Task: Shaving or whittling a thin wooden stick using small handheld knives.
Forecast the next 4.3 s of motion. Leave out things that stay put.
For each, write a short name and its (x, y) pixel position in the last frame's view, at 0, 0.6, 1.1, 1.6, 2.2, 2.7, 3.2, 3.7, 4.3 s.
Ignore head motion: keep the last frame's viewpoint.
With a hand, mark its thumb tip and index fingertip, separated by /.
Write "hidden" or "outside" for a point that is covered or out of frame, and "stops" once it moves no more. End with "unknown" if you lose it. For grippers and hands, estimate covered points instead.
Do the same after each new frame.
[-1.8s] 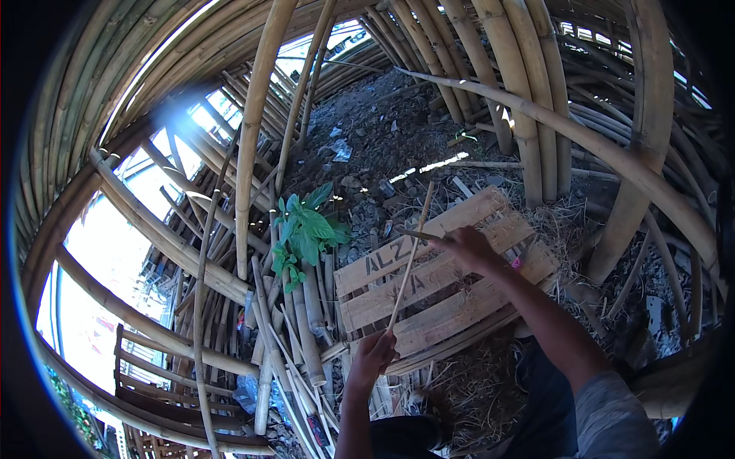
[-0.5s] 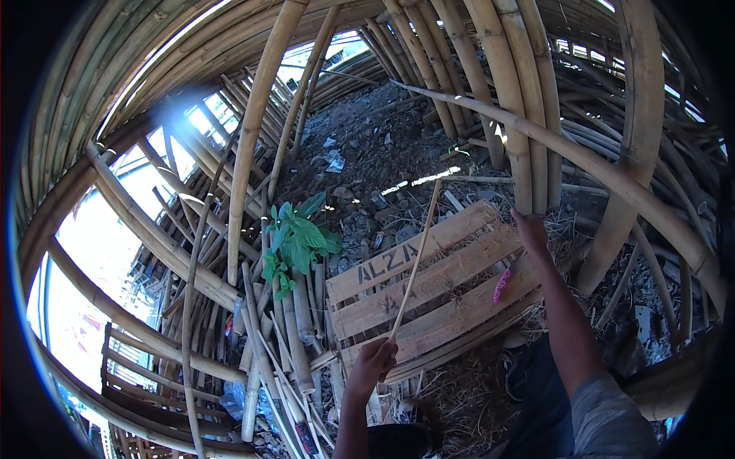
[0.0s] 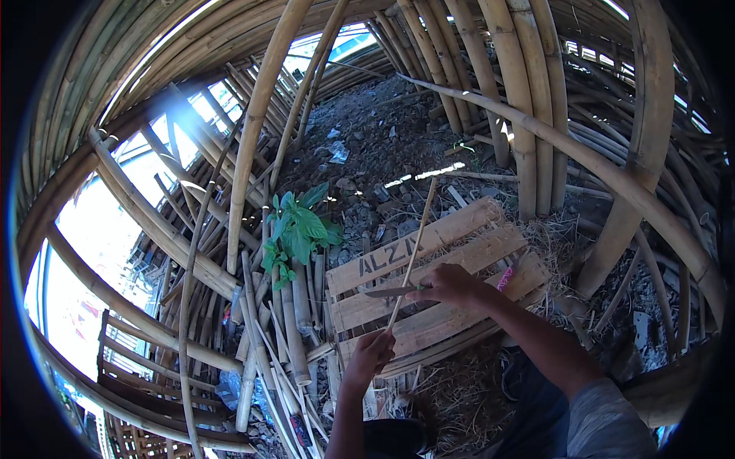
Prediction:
thin bamboo stick: (413, 256) (391, 251) (390, 252) (402, 258) (394, 257) (403, 253) (423, 264) (423, 268) (405, 257)
small knife: (397, 291) (393, 295) (388, 308) (430, 247) (395, 276) (402, 279) (452, 229) (451, 219) (394, 290)
left hand: (388, 330)/(389, 349) (370, 326)/(376, 343) (372, 327)/(376, 343) (382, 331)/(383, 348) (374, 327)/(378, 345) (381, 329)/(384, 345) (395, 337)/(395, 353) (392, 338)/(393, 354) (379, 329)/(383, 346)
right hand: (411, 298)/(439, 295) (406, 299)/(434, 299) (397, 316)/(420, 316) (432, 251)/(455, 271) (403, 284)/(426, 284) (412, 285)/(437, 292) (451, 233)/(473, 252) (455, 225)/(473, 236) (406, 291)/(436, 294)

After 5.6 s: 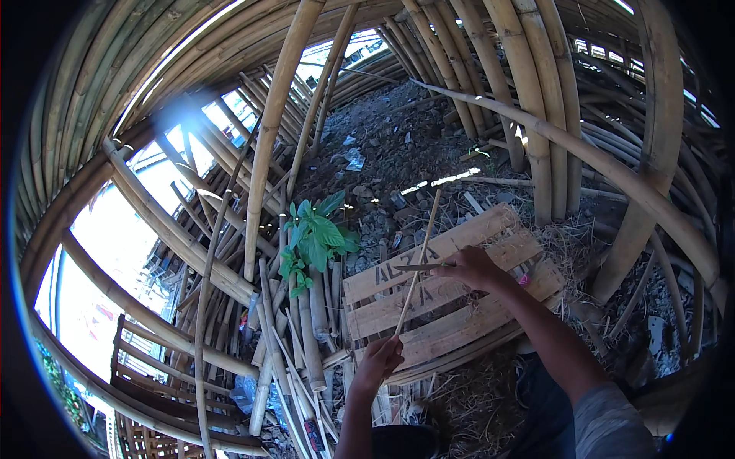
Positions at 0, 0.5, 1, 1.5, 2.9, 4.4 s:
thin bamboo stick: (419, 265) (436, 258) (422, 261) (440, 268) (454, 264) (435, 273)
small knife: (424, 267) (476, 211) (425, 267) (462, 227) (509, 216) (473, 238)
left hand: (392, 336)/(398, 353) (402, 339)/(406, 356) (394, 338)/(399, 356) (404, 342)/(409, 360) (411, 349)/(413, 368) (418, 335)/(418, 353)
right hand: (434, 272)/(456, 275) (480, 221)/(490, 241) (435, 275)/(456, 278) (468, 234)/(492, 245) (511, 216)/(522, 240) (476, 242)/(497, 259)

